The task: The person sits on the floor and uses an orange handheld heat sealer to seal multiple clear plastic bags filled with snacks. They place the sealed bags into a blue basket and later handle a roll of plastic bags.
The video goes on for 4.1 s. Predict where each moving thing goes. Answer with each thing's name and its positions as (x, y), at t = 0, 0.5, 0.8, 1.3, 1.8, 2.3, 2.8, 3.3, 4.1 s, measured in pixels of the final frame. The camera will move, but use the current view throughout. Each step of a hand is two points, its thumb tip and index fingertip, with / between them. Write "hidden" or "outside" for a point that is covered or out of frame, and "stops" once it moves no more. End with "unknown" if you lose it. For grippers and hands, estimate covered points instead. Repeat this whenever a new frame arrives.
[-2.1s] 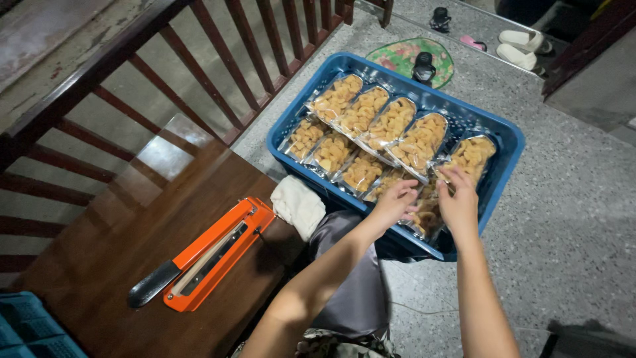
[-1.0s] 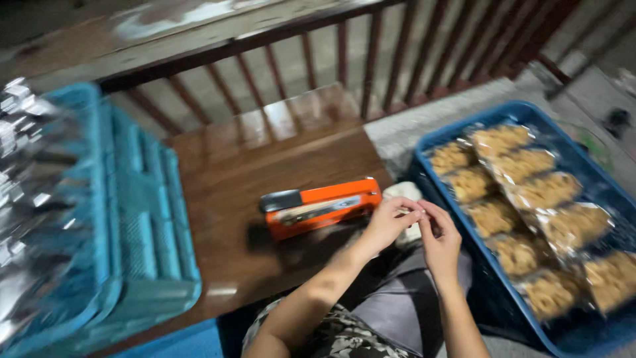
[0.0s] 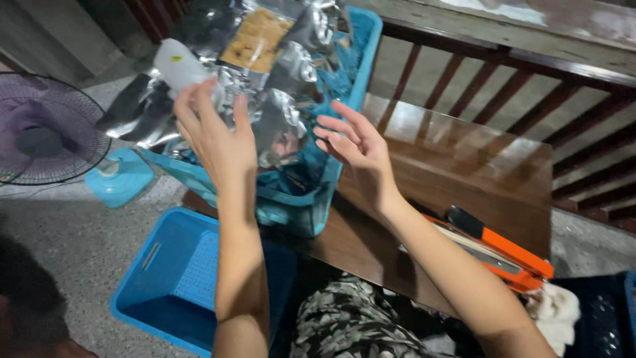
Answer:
white roll of plastic bags: (185, 72) (204, 79) (410, 138) (511, 270) (538, 300) (596, 323) (579, 308) (578, 321) (580, 333)
small yellow sticker: (176, 59) (188, 63) (407, 155) (511, 273) (534, 302) (570, 328) (559, 307) (552, 325) (554, 345)
left hand: (246, 102)/(217, 80) (236, 119)/(197, 92) (394, 213)/(390, 170) (489, 295)/(530, 256) (552, 330)/(567, 280) (551, 334)/(555, 327) (542, 314)/(554, 297) (534, 314)/(542, 308) (527, 333)/(543, 334)
right hand: (336, 135)/(334, 104) (299, 130)/(294, 101) (417, 178)/(388, 155) (535, 288)/(498, 254) (555, 320)/(519, 281) (576, 348)/(581, 297) outside outside outside

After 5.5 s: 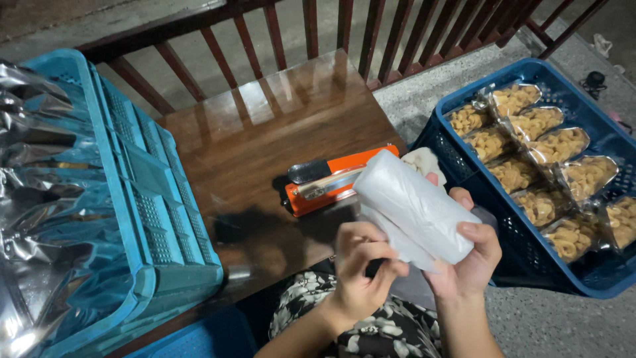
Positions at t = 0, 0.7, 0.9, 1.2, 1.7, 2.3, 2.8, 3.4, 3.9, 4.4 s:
white roll of plastic bags: (414, 209) (407, 229) (409, 216) (420, 222) (421, 233) (388, 206) (384, 190) (390, 194) (391, 206) (393, 207)
small yellow sticker: hidden (408, 222) (401, 206) (408, 222) hidden hidden (376, 177) (376, 182) (377, 187) hidden
left hand: (404, 258)/(392, 252) (393, 229)/(392, 226) (396, 216)/(388, 209) (409, 227)/(409, 216) (412, 231)/(408, 222) (375, 202)/(378, 197) (362, 207)/(368, 205) (379, 198)/(373, 188) (370, 207)/(377, 192) (371, 217)/(374, 200)
right hand: (467, 227)/(464, 205) (459, 218)/(430, 194) (433, 239)/(434, 187) (425, 218)/(446, 185) (420, 215)/(441, 192) (383, 182)/(395, 162) (383, 164)/(392, 148) (391, 165)/(400, 147) (380, 208)/(404, 148) (377, 221)/(424, 147)

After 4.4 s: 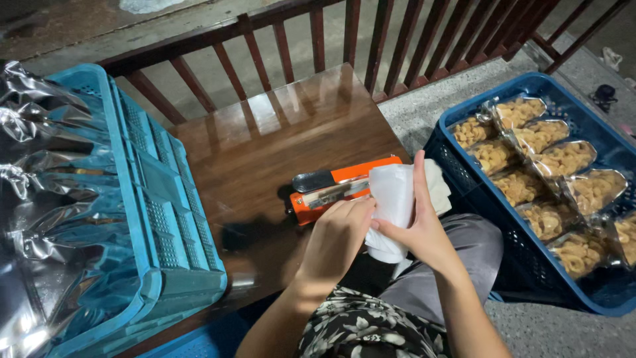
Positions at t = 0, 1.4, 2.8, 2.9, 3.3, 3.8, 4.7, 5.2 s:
white roll of plastic bags: (391, 212) (409, 208) (417, 219) (419, 220) (413, 226) (423, 246) (448, 238) (473, 233)
small yellow sticker: hidden (392, 194) (399, 205) (402, 206) (409, 223) (418, 246) hidden hidden
left hand: (368, 221)/(372, 204) (384, 202)/(381, 193) (397, 215)/(397, 212) (397, 215)/(397, 210) (401, 225)/(401, 210) (402, 250)/(413, 249) (374, 249)/(354, 231) (379, 211)/(379, 207)
right hand: (375, 226)/(422, 153) (399, 220)/(429, 152) (407, 234)/(440, 158) (410, 234)/(440, 158) (418, 220)/(427, 175) (426, 217)/(430, 192) (461, 210)/(463, 186) (487, 204)/(484, 192)

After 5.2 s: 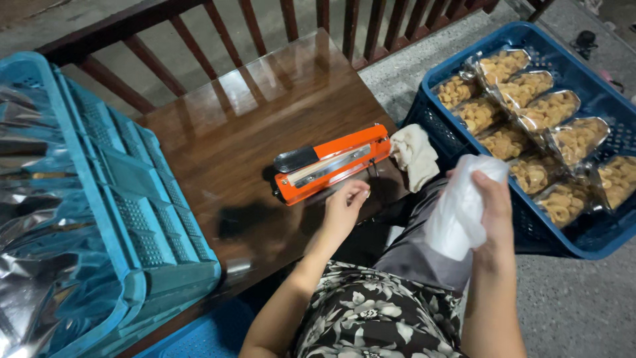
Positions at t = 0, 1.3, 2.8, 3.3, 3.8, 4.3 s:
white roll of plastic bags: (464, 207) (442, 211) (389, 192) (387, 188) (387, 202) (403, 207)
orange heat sealer: (332, 163) (332, 163) (333, 164) (332, 169) (329, 196) (328, 194)
left hand: (367, 192)/(367, 187) (389, 191)/(389, 183) (338, 154)/(326, 134) (342, 167)/(324, 161) (339, 197)/(324, 186) (333, 196)/(315, 188)
right hand: (477, 176)/(473, 164) (446, 182)/(451, 172) (382, 168)/(393, 151) (375, 163)/(386, 149) (378, 176)/(384, 165) (398, 180)/(399, 174)

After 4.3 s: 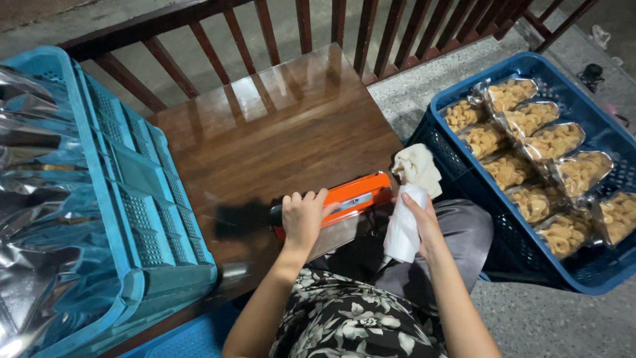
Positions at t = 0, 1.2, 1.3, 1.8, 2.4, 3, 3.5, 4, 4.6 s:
white roll of plastic bags: (406, 223) (405, 206) (406, 206) (411, 209) (397, 195) (336, 202) (350, 216) (378, 217) (435, 203)
orange heat sealer: (334, 204) (336, 191) (338, 181) (372, 148) (378, 137) stops
long translucent plastic bag: hidden hidden hidden hidden hidden hidden hidden (306, 202) (272, 165)
left hand: (339, 206)/(322, 197) (286, 210)/(285, 205) (287, 192)/(289, 188) (339, 126)/(338, 116) (382, 190)/(387, 176) (299, 184)/(282, 157) (344, 225)/(324, 171) (275, 168)/(279, 160) (120, 102)/(109, 96)
right hand: (404, 195)/(405, 190) (406, 185)/(395, 170) (407, 187)/(398, 171) (418, 191)/(418, 176) (404, 173)/(411, 157) (359, 201)/(350, 173) (349, 226)/(348, 198) (386, 209)/(370, 209) (445, 197)/(430, 193)

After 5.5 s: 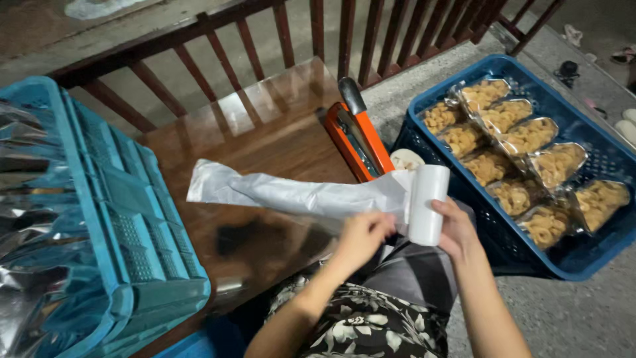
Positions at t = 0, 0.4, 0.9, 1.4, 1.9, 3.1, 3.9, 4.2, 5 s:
white roll of plastic bags: (428, 205) (429, 204) (421, 205) (428, 215) (435, 226) (394, 193) (227, 10) outside outside
long translucent plastic bag: (303, 196) (299, 191) (293, 185) (286, 211) (298, 201) (285, 193) stops
left hand: (389, 220)/(387, 228) (379, 204)/(394, 201) (319, 188)/(339, 182) (338, 239)/(324, 245) (395, 200)/(396, 198) (398, 235)/(372, 185) (241, 44)/(215, 10) (204, 1)/outside (322, 174)/(335, 155)
right hand: (435, 204)/(422, 190) (445, 199)/(420, 189) (435, 196)/(415, 193) (428, 209)/(423, 186) (419, 223)/(427, 188) (393, 177)/(394, 161) (252, 6)/outside outside (380, 160)/(379, 147)

